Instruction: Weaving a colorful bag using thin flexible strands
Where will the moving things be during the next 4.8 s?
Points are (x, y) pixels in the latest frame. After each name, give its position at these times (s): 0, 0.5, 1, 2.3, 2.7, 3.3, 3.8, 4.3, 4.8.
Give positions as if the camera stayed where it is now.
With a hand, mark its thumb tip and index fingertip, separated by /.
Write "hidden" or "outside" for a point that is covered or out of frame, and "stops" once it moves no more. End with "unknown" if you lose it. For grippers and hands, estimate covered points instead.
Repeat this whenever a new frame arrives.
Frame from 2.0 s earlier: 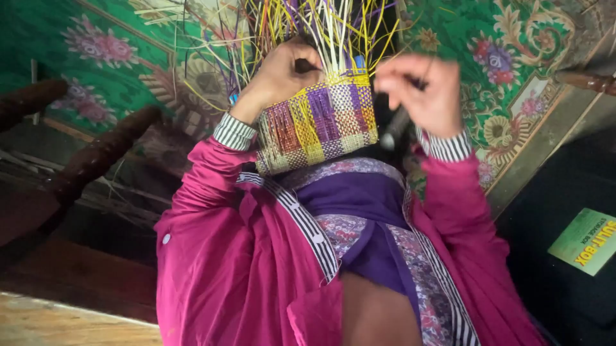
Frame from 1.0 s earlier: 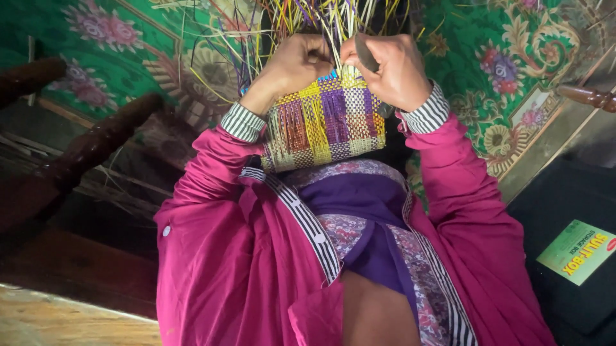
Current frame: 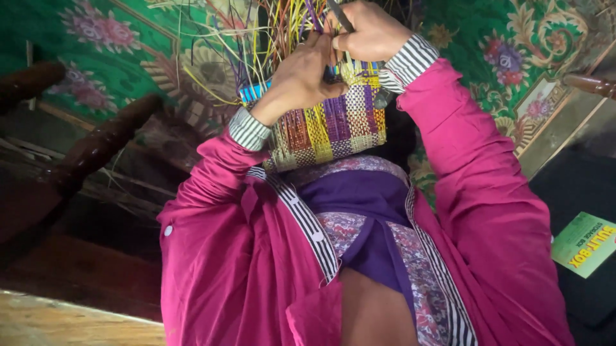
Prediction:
colorful woven bag with loose strands: (321, 113) (322, 114) (321, 115) (314, 117) (315, 116) (319, 118) (336, 123) (332, 124) (332, 127)
small metal knife: (360, 48) (358, 57) (369, 59) (361, 76) (357, 56) (356, 63) (359, 68) (358, 72) (358, 80)
left hand: (339, 88)/(328, 56) (340, 91)/(325, 57) (333, 91)/(326, 67) (324, 72)/(333, 60) (334, 81)/(325, 70) (338, 93)/(326, 65) (348, 95)/(334, 73) (345, 95)/(335, 66) (331, 101)/(335, 66)
right hand: (342, 45)/(333, 46) (344, 44)/(333, 34) (347, 47)/(339, 37) (335, 57)/(327, 57) (341, 48)/(333, 46) (344, 49)/(332, 45) (343, 55)/(336, 52) (349, 56)/(348, 57) (339, 65)/(340, 65)

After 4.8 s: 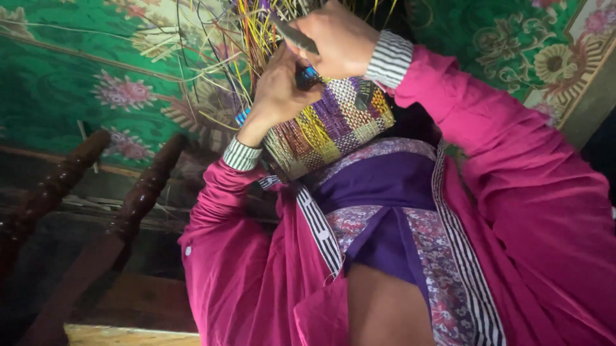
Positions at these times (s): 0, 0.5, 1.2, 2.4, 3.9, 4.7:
small metal knife: (329, 61) (327, 60) (337, 52) (337, 74) (341, 58) (338, 54)
left hand: (315, 90)/(308, 54) (322, 81)/(307, 49) (323, 98)/(306, 69) (305, 71)/(304, 71) (311, 81)/(307, 60) (306, 67)/(305, 60)
right hand: (305, 54)/(303, 54) (311, 56)/(305, 59) (323, 49)/(311, 57) (334, 66)/(304, 62) (319, 53)/(311, 59) (311, 54)/(309, 53)

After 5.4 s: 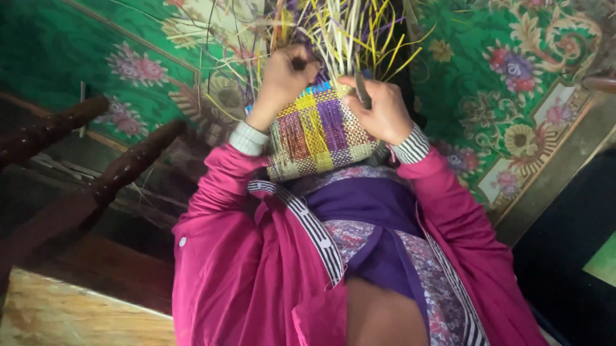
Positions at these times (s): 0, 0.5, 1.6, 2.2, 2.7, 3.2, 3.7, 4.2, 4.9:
small metal knife: (370, 111) (367, 112) (362, 98) (359, 94) (359, 93) (361, 94) stops
left hand: (315, 67)/(310, 73) (314, 64)/(321, 47) (323, 66)/(327, 64) (324, 71)/(326, 68) (323, 71)/(324, 67) (326, 75)/(329, 71) (327, 72)/(330, 75) (329, 75)/(333, 77) (333, 76)/(334, 72)
right hand: (348, 100)/(340, 79) (345, 102)/(334, 80) (334, 84)/(330, 76) (333, 82)/(332, 78) (334, 81)/(332, 77) (334, 82)/(333, 79) (336, 83)/(333, 81) stops

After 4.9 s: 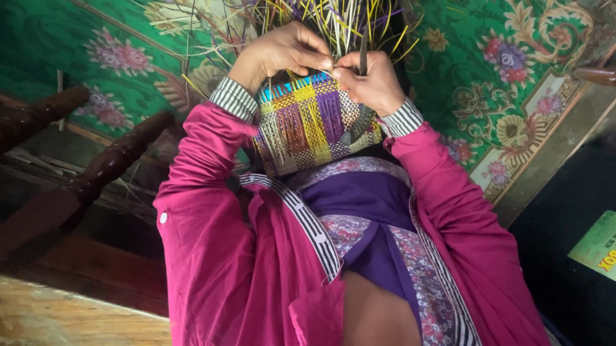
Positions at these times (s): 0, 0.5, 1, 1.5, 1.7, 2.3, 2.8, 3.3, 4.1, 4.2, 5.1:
small metal knife: (362, 86) (361, 84) (361, 96) (363, 113) (357, 128) (357, 130) (361, 147) (367, 162) (389, 172) (394, 168) (386, 150)
left hand: (330, 66)/(330, 61) (330, 64)/(334, 61) (327, 51)/(330, 47) (316, 61)/(323, 54) (317, 55)/(325, 50) (323, 68)/(316, 63) (324, 67)/(318, 63) (320, 70)/(320, 65) (321, 78)/(327, 73) (324, 79)/(329, 74) (319, 73)/(327, 53)
right hand: (336, 75)/(335, 74) (342, 66)/(342, 63) (346, 78)/(347, 79) (343, 97)/(344, 92) (343, 113)/(352, 105) (346, 120)/(355, 118) (349, 137)/(352, 131) (355, 148)/(355, 145) (371, 162)/(372, 154) (375, 159)/(374, 153) (364, 152)/(360, 141)

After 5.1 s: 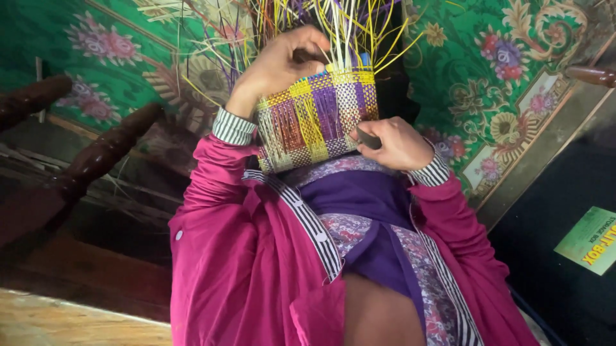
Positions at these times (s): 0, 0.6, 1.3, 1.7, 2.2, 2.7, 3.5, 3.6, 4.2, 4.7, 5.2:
small metal knife: (383, 149) (390, 154) (387, 106) (397, 92) (426, 118) (393, 108) (368, 76) (366, 76) (357, 56) (357, 53) (349, 56)
left hand: (318, 70)/(328, 50) (327, 74)/(324, 55) (324, 77)/(327, 58) (322, 79)/(333, 57) (306, 34)/(300, 21) (335, 60)/(320, 75) (324, 55)/(321, 59) (325, 54)/(321, 59) (322, 52)/(329, 52) (321, 52)/(324, 56) (314, 51)/(326, 47)
right hand: (362, 150)/(357, 140) (372, 148)/(361, 130) (360, 92)/(372, 71) (383, 83)/(382, 77) (412, 96)/(411, 72) (360, 90)/(364, 82) (337, 55)/(340, 50) (340, 55)/(336, 46) (340, 44)/(331, 50) (345, 45)/(335, 48) (336, 50)/(327, 45)

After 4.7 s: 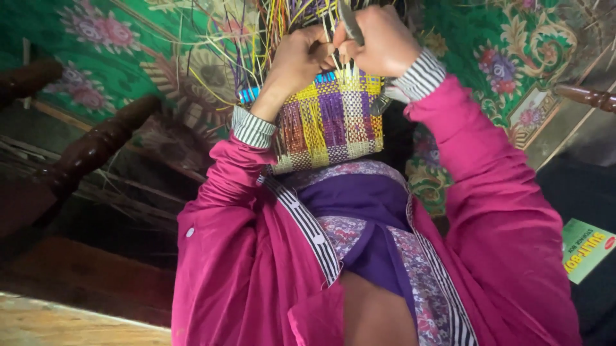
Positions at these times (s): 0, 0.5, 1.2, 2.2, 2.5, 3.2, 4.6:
small metal knife: (366, 53) (358, 55) (370, 59) (372, 59) (362, 68) (369, 53) (370, 56)
left hand: (329, 49)/(332, 54) (322, 48)/(334, 44) (320, 45)/(332, 37) (323, 42)/(331, 46) (321, 43)/(331, 43) (324, 42)/(337, 38) (323, 44)/(334, 45)
right hand: (354, 44)/(343, 46) (345, 48)/(336, 43) (350, 49)/(342, 42) (352, 51)/(350, 48) (342, 56)/(338, 55) (346, 58)/(340, 50) (353, 39)/(342, 46)

